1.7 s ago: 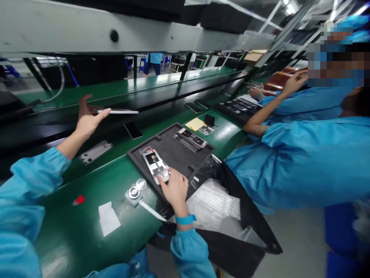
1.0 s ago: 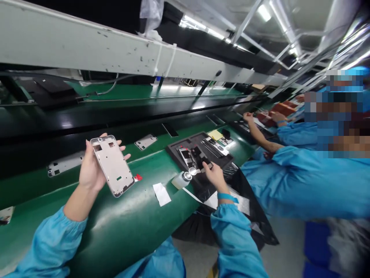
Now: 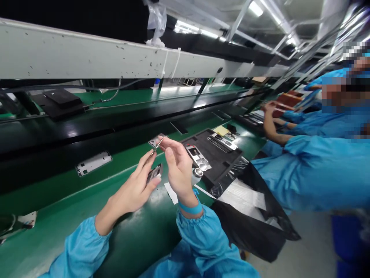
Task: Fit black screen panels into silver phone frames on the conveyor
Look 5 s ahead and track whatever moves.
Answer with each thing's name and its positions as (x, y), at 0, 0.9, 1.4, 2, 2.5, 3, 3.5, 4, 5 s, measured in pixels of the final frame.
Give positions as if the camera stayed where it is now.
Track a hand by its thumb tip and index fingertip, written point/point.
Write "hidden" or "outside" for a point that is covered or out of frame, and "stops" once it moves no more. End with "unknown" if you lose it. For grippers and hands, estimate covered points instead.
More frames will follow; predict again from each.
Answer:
silver phone frame: (154, 174) (124, 177) (132, 184) (126, 175) (116, 168) (133, 169) (121, 166) (126, 167) (142, 183)
black screen panel: (157, 142) (135, 146) (151, 148) (165, 169) (150, 182) (142, 168) (148, 183) (143, 180) (142, 183)
left hand: (160, 178)/(157, 152) (108, 141)/(139, 142) (113, 145)/(142, 141) (96, 143)/(123, 133) (84, 140)/(106, 130) (116, 156)/(123, 144) (103, 148)/(112, 141) (116, 149)/(118, 142) (121, 152)/(146, 155)
right hand: (166, 147)/(161, 142) (148, 173)/(151, 175) (159, 166)/(151, 172) (165, 200)/(159, 170) (159, 211)/(151, 178) (151, 201)/(147, 164) (156, 213)/(147, 179) (153, 212)/(143, 176) (156, 162)/(140, 153)

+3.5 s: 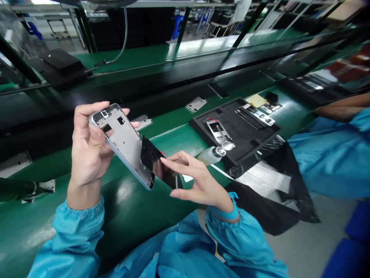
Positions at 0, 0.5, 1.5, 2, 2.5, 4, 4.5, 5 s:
silver phone frame: (123, 145) (128, 147) (147, 164) (139, 159) (127, 153) (119, 146) (143, 125) (156, 117)
black screen panel: (159, 164) (151, 161) (147, 164) (139, 159) (127, 153) (119, 146) (143, 125) (156, 117)
left hand: (90, 119)/(108, 109) (112, 121)/(118, 112) (122, 126)/(157, 130) (109, 116)/(137, 121) (77, 113)/(105, 106) (59, 113)/(98, 110) (125, 101)/(141, 101) (157, 89)/(150, 90)
right hand: (166, 196)/(157, 159) (164, 196)/(153, 155) (171, 140)/(148, 128) (165, 147)/(146, 157) (156, 178)/(160, 196) (147, 165)/(148, 183) (244, 135)/(205, 154) (231, 127)/(228, 131)

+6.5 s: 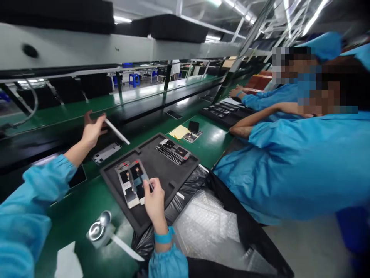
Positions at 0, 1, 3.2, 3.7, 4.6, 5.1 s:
silver phone frame: (116, 130) (21, 277) outside outside outside outside
black screen panel: (140, 179) outside hidden outside outside outside
left hand: (101, 112)/(100, 111) outside outside outside unknown
right hand: (146, 179)/(146, 185) outside unknown

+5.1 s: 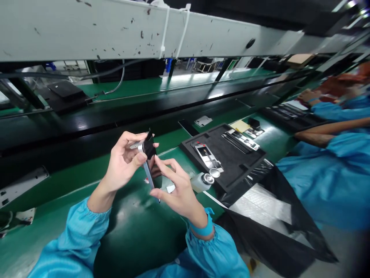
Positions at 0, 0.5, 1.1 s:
silver phone frame: (149, 170) (155, 178) (165, 190)
black screen panel: (151, 158) (155, 178) (165, 190)
left hand: (147, 156)/(147, 142) (134, 138)/(161, 141) (152, 152)/(168, 153)
right hand: (148, 193)/(152, 156) (175, 164)/(162, 143) (181, 160)/(168, 176)

